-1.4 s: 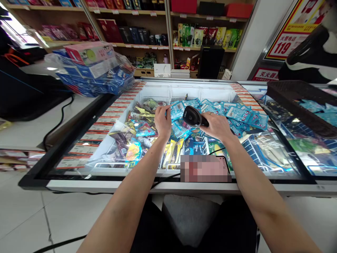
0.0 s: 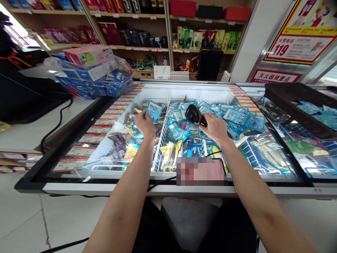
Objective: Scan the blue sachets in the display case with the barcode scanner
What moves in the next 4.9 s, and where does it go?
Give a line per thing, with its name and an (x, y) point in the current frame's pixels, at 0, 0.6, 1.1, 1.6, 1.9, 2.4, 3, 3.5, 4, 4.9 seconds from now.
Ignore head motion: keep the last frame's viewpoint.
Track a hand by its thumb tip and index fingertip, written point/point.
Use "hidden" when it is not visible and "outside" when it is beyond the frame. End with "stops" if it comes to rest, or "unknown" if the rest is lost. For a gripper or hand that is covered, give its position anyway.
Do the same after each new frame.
black barcode scanner: (195, 115) (195, 115) (195, 116) (194, 117) (194, 117) (195, 115) (195, 115) (195, 115) (191, 119) (189, 119)
blue sachet: (154, 111) (143, 110) (144, 112) stops
blue sachet: hidden hidden hidden (176, 116) (176, 116) (177, 120) (174, 117) (165, 108) (170, 110) (170, 109)
left hand: (146, 114)/(147, 110) (149, 114)/(143, 108) (157, 114)/(157, 106) (172, 122)/(170, 117) (175, 123)/(173, 119) (178, 126)/(178, 115) (177, 121)/(177, 118) (165, 111)/(158, 109) (170, 113)/(166, 110) (170, 112)/(166, 110)

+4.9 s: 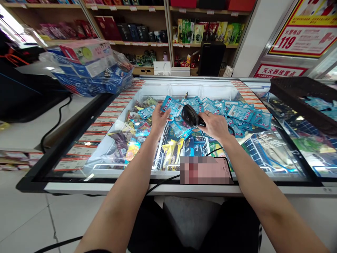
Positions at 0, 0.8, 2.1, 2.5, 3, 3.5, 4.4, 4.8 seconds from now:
black barcode scanner: (192, 117) (198, 111) (200, 112) (199, 112) (201, 110) (204, 108) (199, 112) (196, 114)
blue sachet: (172, 106) (150, 103) (142, 112) stops
blue sachet: hidden hidden (187, 105) (187, 105) (187, 105) (188, 105) (169, 105) (173, 103)
left hand: (172, 109)/(168, 107) (150, 105)/(143, 104) (182, 121)/(184, 115) (183, 122)/(184, 113) (180, 112)/(181, 105) (190, 112)/(187, 103) (167, 104)/(163, 105) (171, 108)/(166, 104)
right hand: (199, 124)/(200, 117) (204, 120)/(205, 112) (206, 121)/(207, 113) (205, 121)/(207, 114) (207, 120)/(209, 112) (209, 118)/(212, 111) (205, 121)/(206, 112) (202, 122)/(203, 113)

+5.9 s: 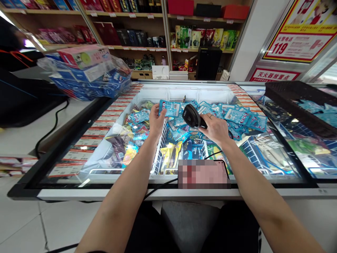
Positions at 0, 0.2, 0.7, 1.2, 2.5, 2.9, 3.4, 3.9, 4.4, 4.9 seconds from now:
blue sachet: (170, 109) (155, 108) (147, 113) (141, 114) (141, 114) (141, 114) (141, 114) (141, 114) (141, 114) hidden
blue sachet: hidden hidden hidden (179, 118) (174, 112) (173, 109) (173, 109) (173, 110) (169, 108) (147, 111)
left hand: (165, 109)/(163, 105) (153, 105)/(147, 99) (158, 115)/(153, 107) (163, 114)/(165, 112) (172, 114)/(165, 105) (171, 113)/(165, 105) (171, 113)/(165, 106) (171, 113)/(166, 106) (167, 111)/(162, 103) (148, 111)/(141, 103)

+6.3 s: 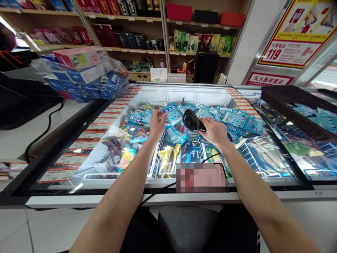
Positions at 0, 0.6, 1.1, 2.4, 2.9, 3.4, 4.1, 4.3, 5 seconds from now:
black barcode scanner: (193, 122) (191, 123) (191, 124) (194, 121) (201, 115) (202, 116) (205, 118) stops
blue sachet: (173, 114) (171, 113) (172, 113) (159, 112) (154, 117) stops
left hand: (168, 114)/(165, 114) (168, 114)/(164, 112) (168, 114)/(164, 113) (154, 111)/(150, 108) (172, 120)/(176, 117) (173, 117)/(178, 111) (189, 120)/(187, 114) (188, 119)/(186, 118) (187, 116)/(181, 103)
right hand: (200, 128)/(200, 122) (199, 130)/(199, 124) (199, 130)/(199, 123) (201, 127)/(201, 121) (208, 123)/(209, 117) (210, 124)/(209, 117) (212, 126)/(212, 119) stops

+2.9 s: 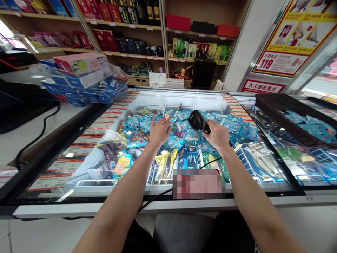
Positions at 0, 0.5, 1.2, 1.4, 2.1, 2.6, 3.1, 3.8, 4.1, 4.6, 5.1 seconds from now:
black barcode scanner: (198, 122) (199, 123) (202, 125) (202, 125) (201, 126) (200, 127) (197, 130) (195, 129) (195, 130) (197, 128) (199, 127)
blue sachet: hidden hidden (186, 119) (186, 119) (185, 118) (172, 118) (177, 120) (176, 120) (176, 121) (169, 121) (160, 121)
left hand: (170, 127)/(174, 123) (171, 124)/(175, 118) (187, 126)/(184, 121) (185, 126)/(184, 124) (185, 122)/(179, 110) (170, 119)/(165, 119) (175, 123)/(171, 119) stops
right hand: (205, 130)/(205, 124) (207, 130)/(206, 123) (209, 132)/(209, 126) (209, 133)/(209, 126) (208, 133)/(208, 126) (207, 134)/(207, 126) (205, 136)/(204, 129) (203, 137)/(202, 130) (203, 137)/(202, 130) (204, 135)/(204, 128) (206, 134)/(206, 127)

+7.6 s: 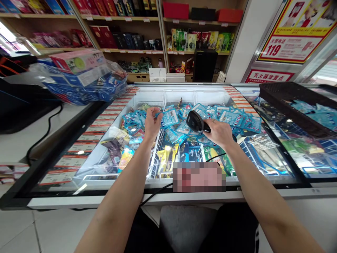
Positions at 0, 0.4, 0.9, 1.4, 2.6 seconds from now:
blue sachet: (168, 118) (171, 119) (172, 116) (173, 117) (153, 118)
left hand: (163, 114)/(159, 110) (164, 115)/(169, 114) (169, 119)/(168, 111) (170, 119)/(169, 111) (180, 129)/(186, 123)

